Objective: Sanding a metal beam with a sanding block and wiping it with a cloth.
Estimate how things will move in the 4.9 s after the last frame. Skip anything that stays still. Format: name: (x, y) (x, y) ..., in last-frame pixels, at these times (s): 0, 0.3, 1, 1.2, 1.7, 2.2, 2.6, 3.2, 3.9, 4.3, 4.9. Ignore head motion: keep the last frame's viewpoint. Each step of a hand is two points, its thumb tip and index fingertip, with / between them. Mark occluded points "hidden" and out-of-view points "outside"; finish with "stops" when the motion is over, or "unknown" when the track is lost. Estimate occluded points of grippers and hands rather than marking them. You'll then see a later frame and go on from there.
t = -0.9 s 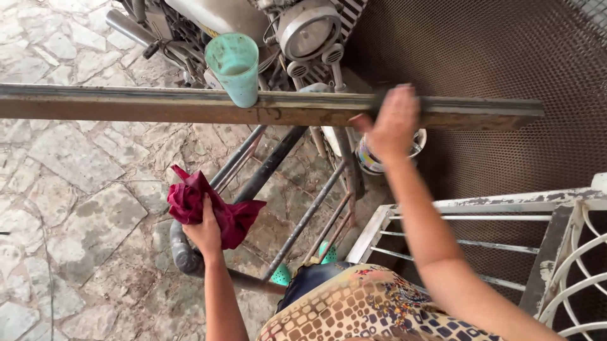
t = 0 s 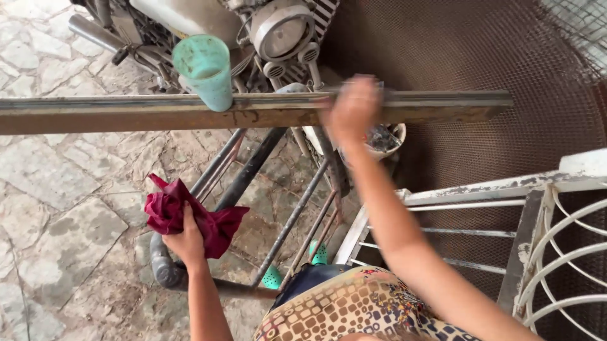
dark sanding pad: (357, 101) (356, 101) (377, 106) (462, 102) (283, 108) (318, 102) (333, 106) (278, 110) (322, 108) (309, 108) (289, 114)
right hand: (338, 91)/(357, 79) (312, 122)/(342, 79) (347, 106)/(372, 85) (424, 101)/(469, 84) (241, 140)/(266, 85) (270, 127)/(303, 82) (278, 125)/(314, 83) (238, 146)/(264, 89) (282, 147)/(306, 91) (271, 152)/(296, 95) (253, 156)/(275, 97)

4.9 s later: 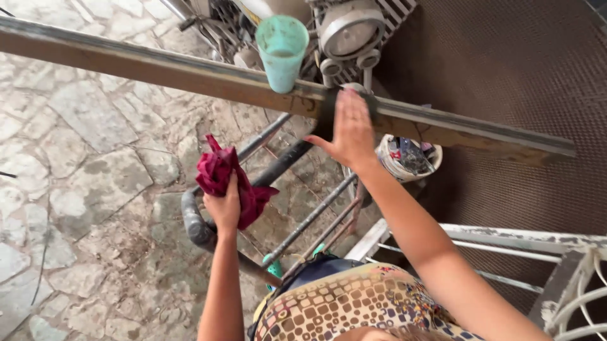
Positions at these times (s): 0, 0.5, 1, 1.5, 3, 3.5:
dark sanding pad: (347, 112) (361, 104) (340, 111) (351, 99) (336, 95) (330, 102)
right hand: (303, 143)/(338, 93) (315, 123)/(357, 82) (298, 142)/(331, 91) (311, 113)/(346, 76) (296, 110)/(334, 74) (288, 129)/(326, 83)

